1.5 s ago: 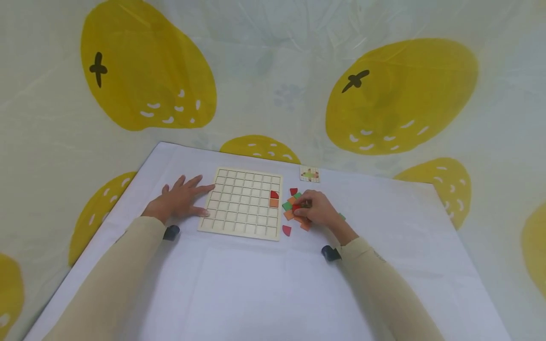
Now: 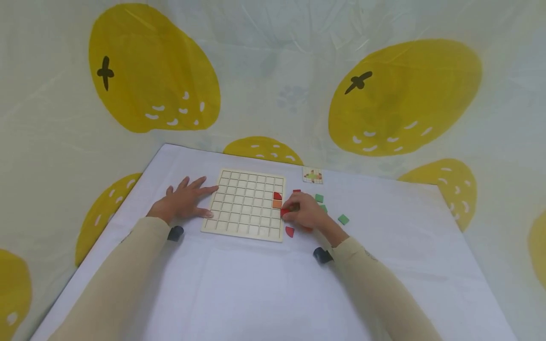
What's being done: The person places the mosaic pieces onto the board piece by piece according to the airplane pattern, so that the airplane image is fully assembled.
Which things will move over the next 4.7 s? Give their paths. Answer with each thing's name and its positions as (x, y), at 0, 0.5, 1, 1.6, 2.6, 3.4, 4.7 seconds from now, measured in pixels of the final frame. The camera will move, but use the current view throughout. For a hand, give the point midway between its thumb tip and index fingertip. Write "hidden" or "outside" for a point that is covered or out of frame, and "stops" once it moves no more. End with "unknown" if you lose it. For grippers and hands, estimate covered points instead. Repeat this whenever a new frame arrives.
right hand: (286, 214) (279, 214) (277, 214) (279, 212) (319, 211) (331, 216) (330, 217)

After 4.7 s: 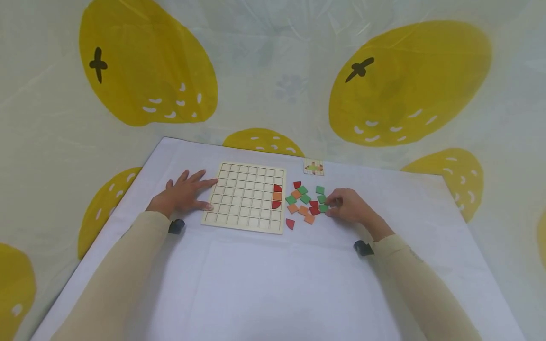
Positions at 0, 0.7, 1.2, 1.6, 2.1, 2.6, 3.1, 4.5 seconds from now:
orange square mosaic piece: (303, 210) (303, 210) (303, 210) (303, 210) (301, 210) (297, 207) (290, 205) (276, 204)
right hand: (331, 209) (321, 211) (313, 211) (306, 210) (306, 212) (302, 209) (296, 206) (284, 205)

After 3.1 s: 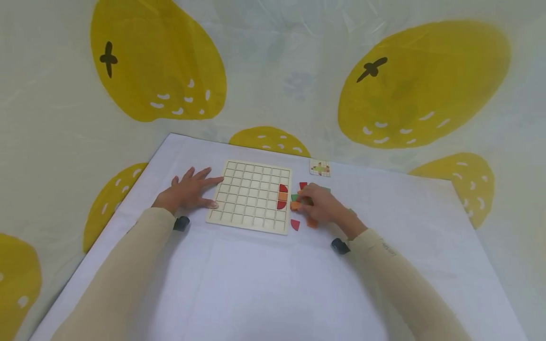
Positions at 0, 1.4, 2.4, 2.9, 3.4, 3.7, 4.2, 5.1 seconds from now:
orange square mosaic piece: (295, 206) (281, 204) (274, 203) stops
right hand: (301, 207) (289, 205) (280, 206) (277, 206) (288, 208) (306, 214) (315, 221) (314, 221)

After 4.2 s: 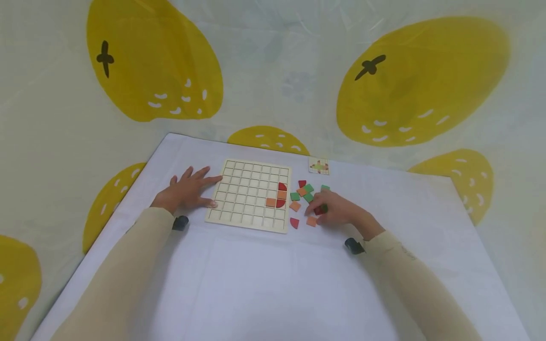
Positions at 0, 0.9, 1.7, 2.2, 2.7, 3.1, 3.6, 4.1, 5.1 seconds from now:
orange square mosaic piece: (311, 222) (308, 218) (291, 206) (282, 199) (278, 197) (276, 196) (275, 195) stops
right hand: (314, 220) (313, 220) (298, 208) (288, 201) (286, 199) (283, 197) (281, 197) stops

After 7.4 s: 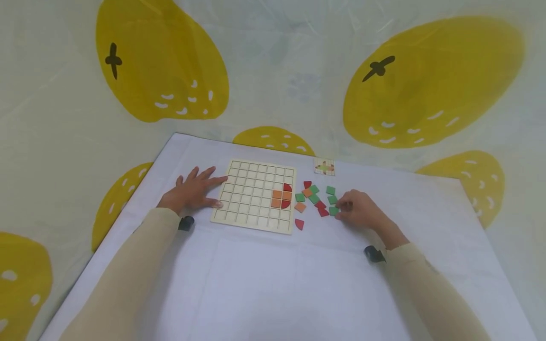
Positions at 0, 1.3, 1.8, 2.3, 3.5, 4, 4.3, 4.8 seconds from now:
green square mosaic piece: (334, 210) (310, 202) (300, 201) (288, 197) (274, 195) (271, 195) stops
right hand: (341, 212) (317, 205) (307, 202) (294, 200) (280, 198) (276, 196) stops

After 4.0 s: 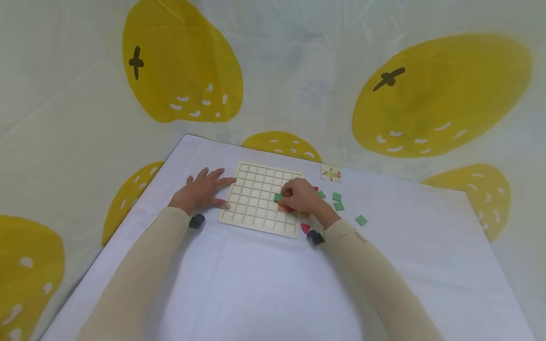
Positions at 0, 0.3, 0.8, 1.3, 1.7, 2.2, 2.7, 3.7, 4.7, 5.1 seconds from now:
right hand: (284, 200) (283, 199) (282, 198) (280, 198) (279, 198) (280, 198) (280, 198) (313, 198) (348, 208) (348, 209)

